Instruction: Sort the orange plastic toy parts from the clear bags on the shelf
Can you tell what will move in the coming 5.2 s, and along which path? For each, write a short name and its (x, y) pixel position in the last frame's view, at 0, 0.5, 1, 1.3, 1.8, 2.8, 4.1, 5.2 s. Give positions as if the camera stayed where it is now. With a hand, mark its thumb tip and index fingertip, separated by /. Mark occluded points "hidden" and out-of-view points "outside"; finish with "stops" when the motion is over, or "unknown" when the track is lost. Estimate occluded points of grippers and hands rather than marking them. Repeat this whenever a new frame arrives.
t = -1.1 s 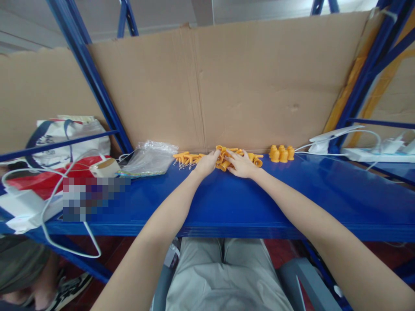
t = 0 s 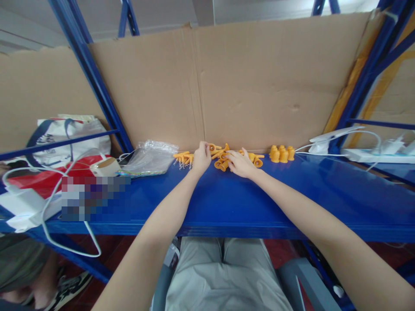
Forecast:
orange T-handle corkscrew: (211, 148) (219, 141) (221, 148) (221, 153) (222, 153) (223, 155) (212, 154) (200, 142)
left hand: (207, 147)/(209, 147) (226, 153)/(231, 146) (219, 152)/(226, 148) (219, 155)/(223, 156) (224, 156)/(225, 158) (225, 158)/(226, 158) (214, 153)/(213, 156) (200, 149)/(207, 144)
right hand: (229, 161)/(222, 156) (229, 142)/(223, 144) (228, 148)/(226, 148) (229, 155)/(226, 151) (231, 156)/(229, 153) (230, 157)/(228, 155) unknown

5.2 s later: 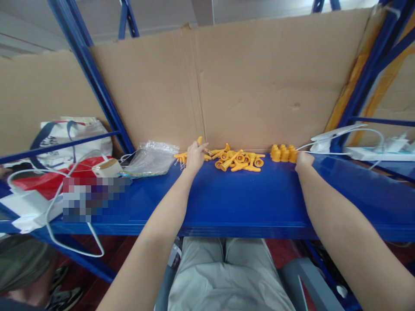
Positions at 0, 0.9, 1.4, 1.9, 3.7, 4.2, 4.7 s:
orange T-handle corkscrew: (200, 143) (203, 158) stops
left hand: (200, 149)/(208, 144) (203, 165)/(200, 156) (197, 163)/(197, 157) (199, 161)/(196, 153) (226, 163)/(229, 159) stops

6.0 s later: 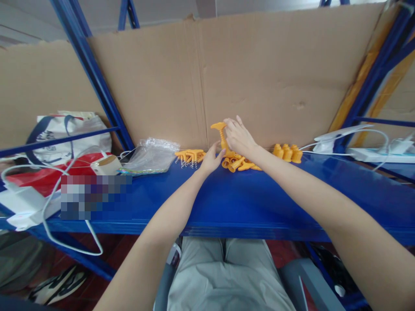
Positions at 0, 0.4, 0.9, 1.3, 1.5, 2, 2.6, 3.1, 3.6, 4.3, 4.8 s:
orange T-handle corkscrew: (219, 129) (220, 142) (217, 145) (218, 143) (216, 146) hidden hidden (218, 163) (220, 160) (223, 156) (219, 157)
orange plastic cap: (224, 142) (228, 148) (232, 153) (233, 151) (231, 152) hidden hidden hidden hidden hidden (259, 139)
left hand: (224, 150)/(223, 144) (232, 150)/(228, 155) (229, 148)/(226, 158) (226, 152)/(231, 149) (224, 153)/(230, 152) (224, 155)/(228, 156) (225, 154)/(228, 156) (226, 155)/(226, 155) (226, 157)/(227, 160) (233, 155)/(229, 159) (226, 151)/(225, 155)
right hand: (225, 134)/(217, 127) (229, 147)/(221, 142) (229, 154)/(227, 154) (231, 153)/(227, 150) (231, 156)/(227, 152) (232, 155)/(226, 153) (234, 152)/(227, 152) (234, 152)/(227, 154) (234, 159)/(229, 156) (236, 151)/(231, 154) (258, 141)/(256, 138)

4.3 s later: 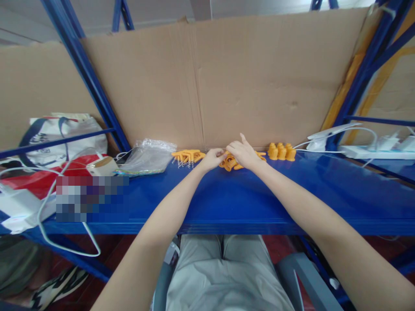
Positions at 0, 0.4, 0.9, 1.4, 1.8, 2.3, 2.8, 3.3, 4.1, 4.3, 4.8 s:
orange T-handle corkscrew: (219, 155) (215, 156) (211, 153) (205, 144) (204, 151) (203, 152) (203, 152) hidden hidden hidden hidden
orange plastic cap: hidden (253, 138) (275, 160) stops
orange T-handle corkscrew: hidden hidden hidden hidden (217, 156) (218, 156) (221, 151) (214, 142) (222, 150) (222, 151) (221, 154)
left hand: (228, 154)/(224, 158) (221, 151)/(220, 155) (211, 146)/(212, 146) (206, 152)/(209, 148) (205, 163)/(204, 157) (206, 164)/(203, 157) (207, 163)/(203, 155) (215, 153)/(220, 142) (222, 153)/(224, 155) (223, 154)/(225, 155) (227, 153)/(225, 157)
right hand: (231, 150)/(227, 153) (253, 140)/(251, 137) (273, 157)/(276, 152) unknown

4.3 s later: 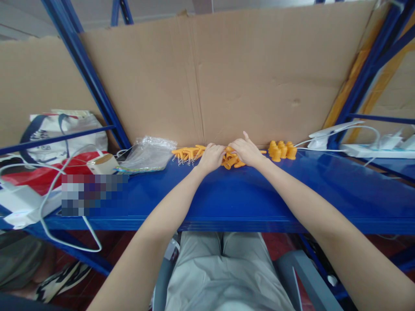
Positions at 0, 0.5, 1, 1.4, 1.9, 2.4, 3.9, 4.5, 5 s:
orange T-handle corkscrew: (222, 149) (221, 152) (222, 152) (222, 153) (219, 155) (217, 156) (208, 148) (201, 146) (200, 149)
orange plastic cap: (229, 149) (229, 149) hidden hidden hidden hidden hidden (287, 157) (285, 157)
left hand: (223, 152)/(225, 153) (228, 151)/(225, 155) (222, 157)/(223, 159) (225, 153)/(226, 155) (229, 147)/(227, 152) (229, 147)/(225, 153) (211, 143)/(209, 143) (206, 154)/(207, 150) (206, 161)/(203, 153)

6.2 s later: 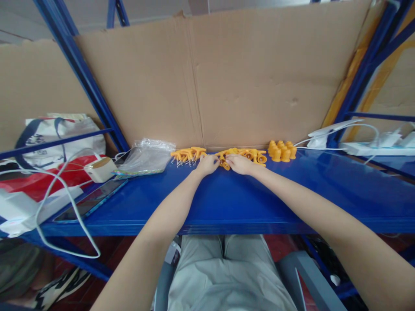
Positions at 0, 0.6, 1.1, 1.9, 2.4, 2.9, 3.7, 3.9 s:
orange capped corkscrew: (222, 158) (223, 147) (223, 147) (227, 153) stops
left hand: (219, 161)/(220, 164) (226, 152)/(226, 156) (221, 151)/(226, 148) (224, 156)/(227, 156) (223, 158)/(227, 159) stops
right hand: (226, 159)/(223, 163) (227, 145)/(224, 152) (230, 146)/(229, 147) (234, 151)/(226, 151) (231, 158)/(227, 155) stops

